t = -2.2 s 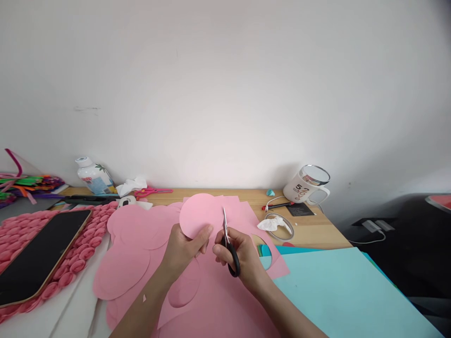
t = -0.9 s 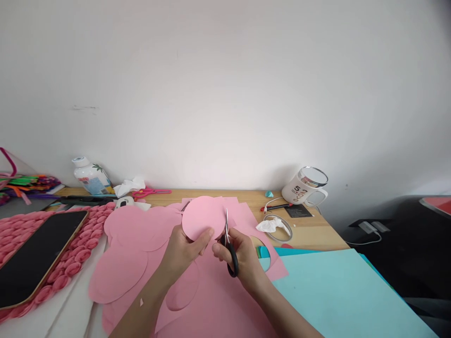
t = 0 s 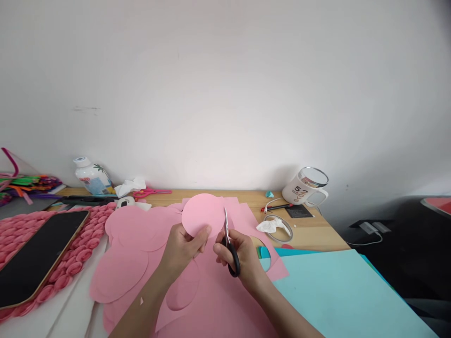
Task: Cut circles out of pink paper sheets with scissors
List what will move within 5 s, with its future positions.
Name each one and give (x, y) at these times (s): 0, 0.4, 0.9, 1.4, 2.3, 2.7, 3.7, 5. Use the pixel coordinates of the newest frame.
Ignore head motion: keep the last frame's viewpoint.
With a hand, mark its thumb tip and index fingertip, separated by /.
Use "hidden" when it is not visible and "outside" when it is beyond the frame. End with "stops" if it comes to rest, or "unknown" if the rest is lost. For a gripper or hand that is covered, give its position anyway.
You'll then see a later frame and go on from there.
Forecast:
black-handled scissors: (228, 241) (225, 244) (227, 242) (227, 242) (227, 241) (239, 233) (216, 245) hidden
pink paper circle: (204, 217) (200, 217) (203, 218) (203, 219) (203, 216) (190, 208) (122, 237) (122, 237)
left hand: (210, 228)/(196, 251) (210, 227)/(198, 252) (212, 230)/(199, 254) (212, 229)/(198, 254) (210, 228)/(195, 249) (201, 215)/(204, 236) (181, 217)/(186, 216) (195, 221)/(196, 222)
right hand: (210, 246)/(219, 249) (208, 249)/(216, 249) (209, 249)/(217, 245) (209, 248)/(217, 244) (212, 248)/(219, 252) (224, 230)/(230, 235) (227, 252)/(216, 243) unknown

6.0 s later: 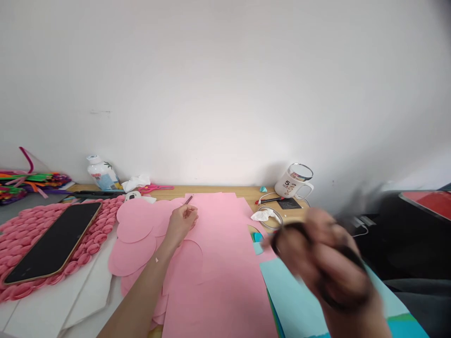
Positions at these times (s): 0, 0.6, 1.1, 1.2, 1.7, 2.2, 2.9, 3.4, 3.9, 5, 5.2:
black-handled scissors: (317, 258) (267, 225) (294, 183) (288, 180) (215, 181) (234, 219) (223, 224) (225, 221) (226, 222) (227, 218) (229, 217)
pink paper sheet with round cutouts: (221, 233) (226, 231) (228, 220) (234, 216) (187, 181) (192, 181) (193, 203) (197, 203) (202, 204) stops
left hand: (199, 212)/(198, 212) (197, 208)/(197, 209) (219, 241)/(216, 194) (229, 271)/(216, 194) (199, 197)/(199, 190) (200, 199)/(201, 196) (207, 207)/(204, 204) (213, 212)/(210, 218) (213, 212)/(210, 204) (216, 213)/(208, 232) (218, 215)/(212, 235)
right hand: (277, 247)/(282, 251) (259, 226)/(262, 225) (269, 178)/(283, 180) (263, 174)/(278, 176) (185, 195)/(194, 182) (222, 229)/(221, 222) (212, 234)/(220, 227) (217, 227)/(220, 226) (210, 226)/(220, 220) (216, 221)/(226, 227) (217, 220)/(223, 223)

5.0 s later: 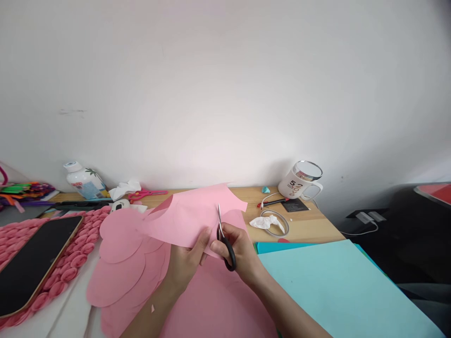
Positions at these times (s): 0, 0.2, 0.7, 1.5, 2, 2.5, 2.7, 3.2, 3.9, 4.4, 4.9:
left hand: (211, 230)/(203, 253) (214, 231)/(207, 256) (214, 232)/(209, 255) (213, 232)/(207, 252) (211, 231)/(206, 242) (211, 232)/(208, 241) (211, 232)/(207, 239) (211, 231)/(209, 241) (205, 228)/(207, 230) (205, 229)/(203, 218) (208, 229)/(209, 226)
right hand: (210, 244)/(223, 247) (211, 243)/(219, 241) (214, 242)/(220, 240) (211, 242)/(220, 241) (210, 243)/(219, 241) (211, 243)/(219, 239) (211, 243)/(219, 239) (210, 243)/(220, 241) (208, 243)/(215, 240) (209, 245)/(218, 243) (209, 243)/(218, 243)

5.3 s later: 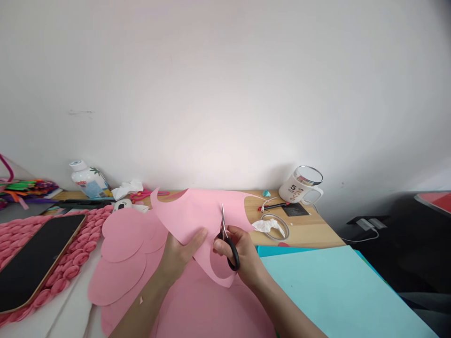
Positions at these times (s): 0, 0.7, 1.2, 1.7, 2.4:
black-handled scissors: (225, 237) (225, 236) (224, 237) (224, 238) (235, 232)
pink paper sheet with round cutouts: (205, 216) (204, 215) (204, 216) (203, 215) (217, 204)
left hand: (209, 229)/(209, 226) (203, 228)/(205, 223) (203, 228)/(204, 216) (200, 227)/(200, 211) (194, 220)/(206, 212)
right hand: (211, 243)/(218, 245) (209, 246)/(216, 241) (210, 246)/(214, 241) (209, 247)/(214, 242) (217, 231)/(223, 234)

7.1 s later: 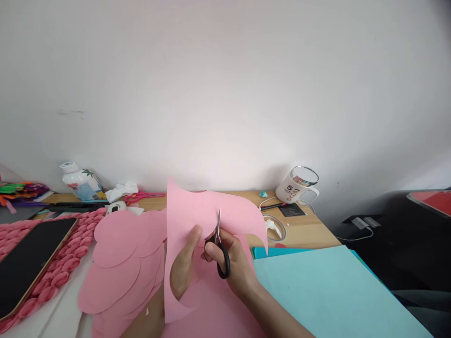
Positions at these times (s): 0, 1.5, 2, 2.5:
right hand: (205, 244)/(208, 248) (198, 252)/(204, 260) (200, 249)/(200, 252) (200, 249)/(204, 252)

